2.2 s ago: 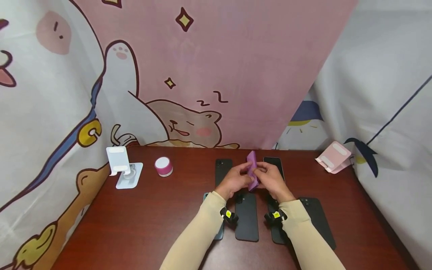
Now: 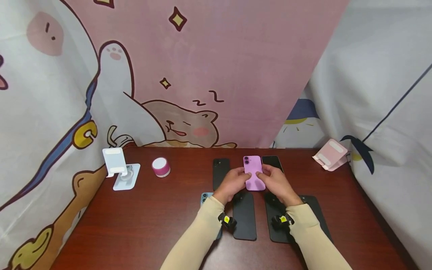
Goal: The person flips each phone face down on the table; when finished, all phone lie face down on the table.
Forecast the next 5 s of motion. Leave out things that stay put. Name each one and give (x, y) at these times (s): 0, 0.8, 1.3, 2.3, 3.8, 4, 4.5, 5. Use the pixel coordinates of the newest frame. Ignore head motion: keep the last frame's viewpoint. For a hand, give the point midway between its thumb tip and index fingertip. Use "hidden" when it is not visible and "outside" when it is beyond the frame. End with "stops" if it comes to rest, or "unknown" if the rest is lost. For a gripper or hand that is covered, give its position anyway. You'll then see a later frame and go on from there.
white phone: (273, 167) (273, 167) (274, 171) (280, 174) stops
left hand: (253, 171) (256, 173) (272, 170) (284, 169) (288, 175) (288, 176) (278, 176) (278, 175)
right hand: (264, 169) (266, 172) (278, 166) (293, 169) (288, 170) (292, 170) (292, 168) (295, 170)

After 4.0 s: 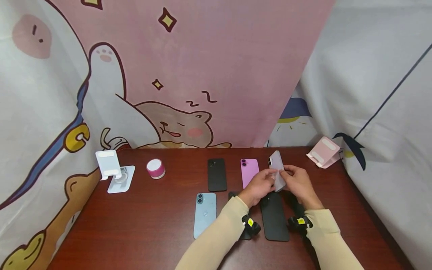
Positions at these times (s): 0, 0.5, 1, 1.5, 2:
left hand: (282, 174) (272, 175) (272, 174) (277, 173) (280, 173)
right hand: (285, 168) (286, 166) (289, 168) (294, 171) (295, 173)

